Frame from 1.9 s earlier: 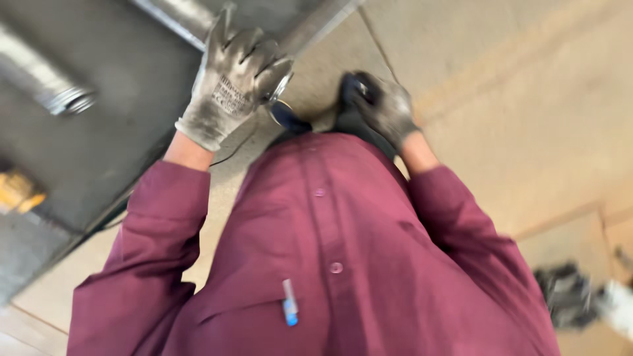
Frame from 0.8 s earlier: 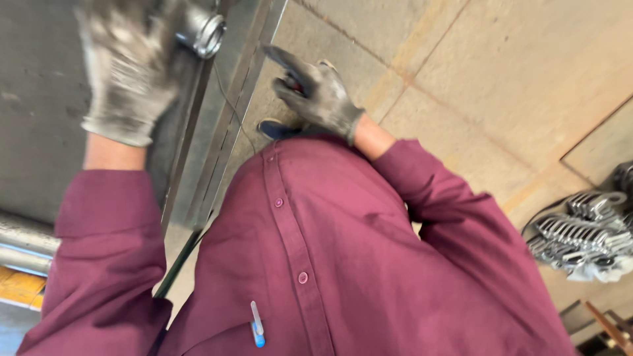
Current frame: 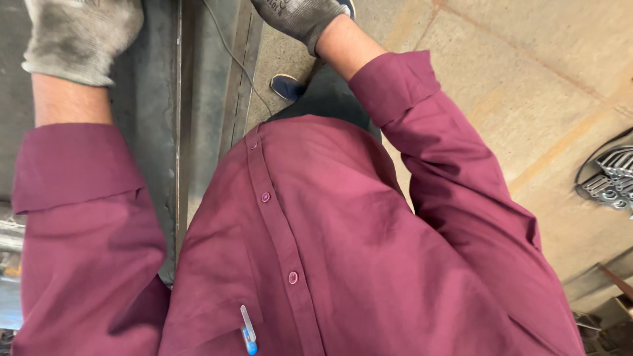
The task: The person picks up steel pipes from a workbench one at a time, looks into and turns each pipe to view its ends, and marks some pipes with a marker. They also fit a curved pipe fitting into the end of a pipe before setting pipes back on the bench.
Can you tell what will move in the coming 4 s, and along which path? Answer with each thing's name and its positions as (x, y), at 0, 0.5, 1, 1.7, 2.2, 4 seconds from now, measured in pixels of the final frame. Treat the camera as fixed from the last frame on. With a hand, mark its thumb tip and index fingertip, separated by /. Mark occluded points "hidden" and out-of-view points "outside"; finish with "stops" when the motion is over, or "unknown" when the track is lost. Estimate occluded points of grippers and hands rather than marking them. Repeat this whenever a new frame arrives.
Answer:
steel pipe with beaded ends: outside (169, 8) (164, 25) outside outside hidden
red and black pen-like hand tool: (233, 48) (244, 64) (220, 34) outside outside outside
left hand: (105, 4)/(111, 19) (117, 36)/(115, 25) (137, 59)/(87, 14) (112, 32)/(103, 5) outside unknown

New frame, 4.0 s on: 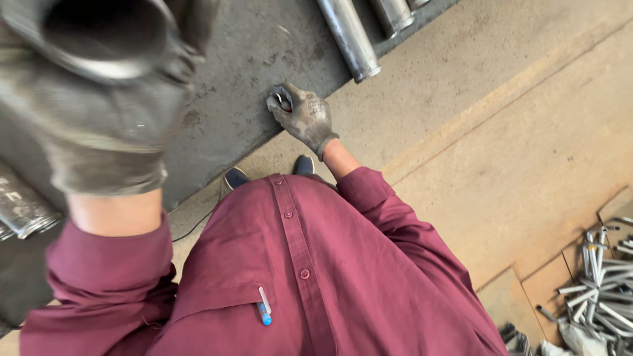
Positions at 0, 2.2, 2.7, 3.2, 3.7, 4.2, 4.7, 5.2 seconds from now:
steel pipe with beaded ends: (104, 35) (204, 131) (217, 78) (128, 73) outside hidden outside (194, 58)
red and black pen-like hand tool: (282, 101) hidden hidden hidden (221, 194) (288, 162) (313, 151) (327, 144)
left hand: outside (112, 138)/(185, 91) outside (241, 91)/(244, 77) (80, 87)/outside outside (98, 88)/outside (284, 131)/(290, 98)
right hand: (269, 103)/(276, 94) outside (362, 156)/(377, 116) (240, 165)/(273, 94) (164, 178)/(141, 97) (145, 209)/(64, 185) (200, 144)/(165, 126) (315, 153)/(320, 135)

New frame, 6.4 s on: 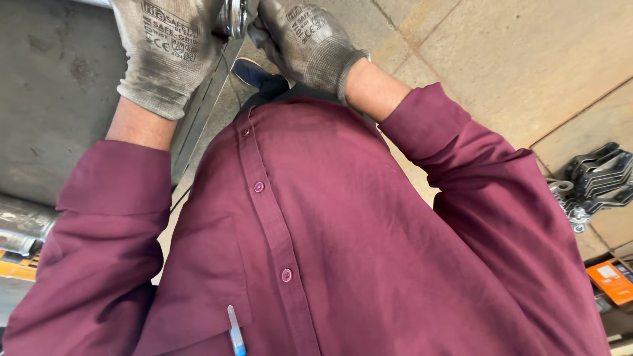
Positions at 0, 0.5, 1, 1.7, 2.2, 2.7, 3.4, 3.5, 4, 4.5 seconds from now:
steel pipe with beaded ends: (229, 18) (230, 8) outside outside (75, 7) outside outside stops
red and black pen-like hand tool: hidden (316, 98) hidden hidden (302, 32) (298, 19) outside outside outside outside
left hand: (190, 15)/(194, 10) (189, 12)/outside (196, 15)/outside (209, 28)/outside (202, 36)/outside (191, 103)/(181, 72) (120, 151)/(59, 143) (155, 126)/(104, 109) (239, 23)/outside (206, 103)/(170, 77)
right hand: (263, 38)/(267, 22) (254, 36)/(265, 62) (256, 25)/outside (259, 33)/(276, 33) (278, 37)/(297, 44) (274, 28)/(291, 35) outside outside outside outside

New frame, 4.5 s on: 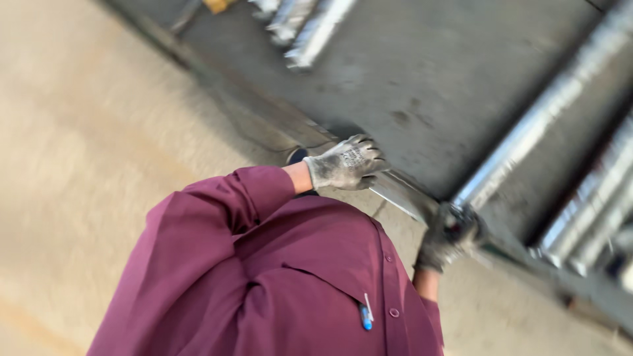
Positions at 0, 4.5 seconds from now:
steel pipe with beaded ends: (544, 109) (400, 196)
red and black pen-like hand tool: (455, 229) (416, 248)
left hand: (371, 185)/(389, 168) (405, 180)/(409, 179)
right hand: (443, 204)/(465, 207) (411, 246)/(401, 230)

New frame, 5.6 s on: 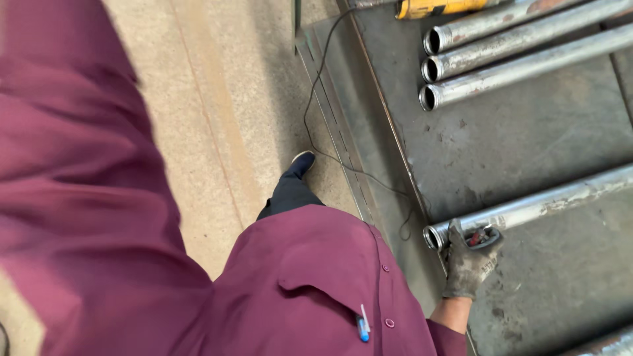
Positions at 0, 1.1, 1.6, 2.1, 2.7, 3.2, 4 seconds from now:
steel pipe with beaded ends: (534, 206) (574, 192) (535, 212) outside outside outside outside
red and black pen-like hand tool: (478, 237) hidden hidden (628, 249) hidden hidden outside
left hand: (219, 22)/outside (431, 240)/(464, 243) (447, 218)/(499, 217) unknown
right hand: (452, 224)/(485, 229) (441, 250)/(464, 247) (521, 250)/(544, 243) (631, 206)/outside outside outside outside

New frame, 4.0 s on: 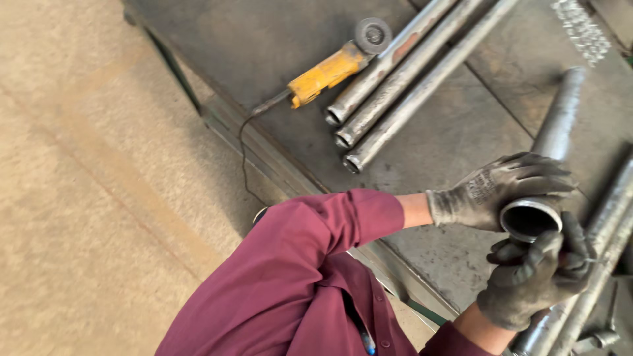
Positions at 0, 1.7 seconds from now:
right hand: (559, 235)/(541, 228) (483, 337)/(481, 320)

